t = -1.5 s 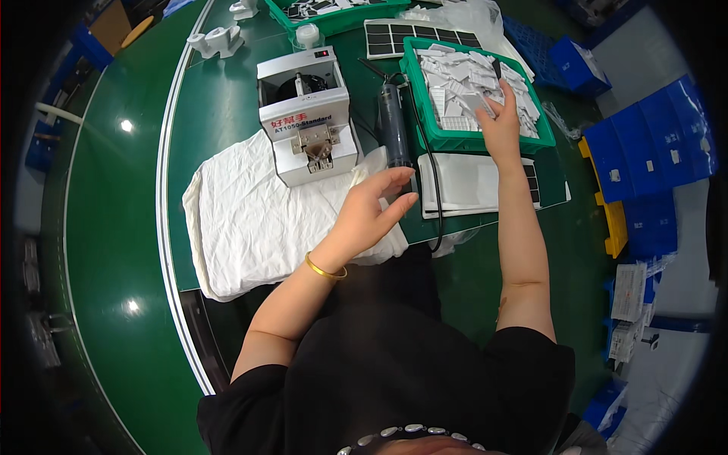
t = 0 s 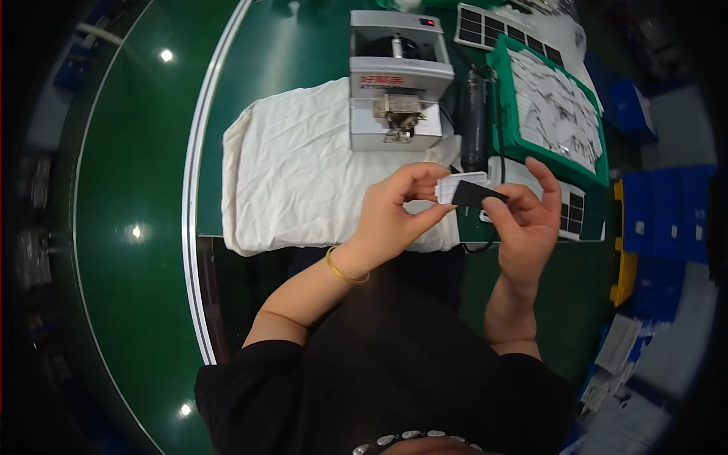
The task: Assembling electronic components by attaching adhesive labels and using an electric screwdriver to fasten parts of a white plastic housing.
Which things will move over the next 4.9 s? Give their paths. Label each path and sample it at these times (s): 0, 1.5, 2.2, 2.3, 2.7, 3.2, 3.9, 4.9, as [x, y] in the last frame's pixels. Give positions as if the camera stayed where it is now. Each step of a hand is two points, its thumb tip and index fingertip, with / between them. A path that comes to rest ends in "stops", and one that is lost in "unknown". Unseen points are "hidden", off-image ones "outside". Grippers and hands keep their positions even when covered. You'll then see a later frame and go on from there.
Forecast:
white rectangular plastic cover: [460, 185] [471, 188] [476, 195] [476, 196] [478, 205] [485, 150] hidden hidden
black adhesive pad: [478, 196] [469, 197] [476, 201] [476, 202] [478, 208] [484, 156] hidden hidden
left hand: [448, 209]/[443, 171] [450, 203]/[448, 183] [453, 210]/[450, 192] [454, 212]/[451, 195] [464, 207]/[462, 195] [447, 185]/[446, 160] [546, 225]/[559, 205] [545, 200]/[564, 176]
right hand: [490, 202]/[525, 162] [482, 210]/[513, 178] [490, 204]/[520, 183] [491, 205]/[520, 186] [495, 207]/[489, 198] [507, 165]/[503, 159] [572, 219]/[573, 213] [548, 182]/[551, 179]

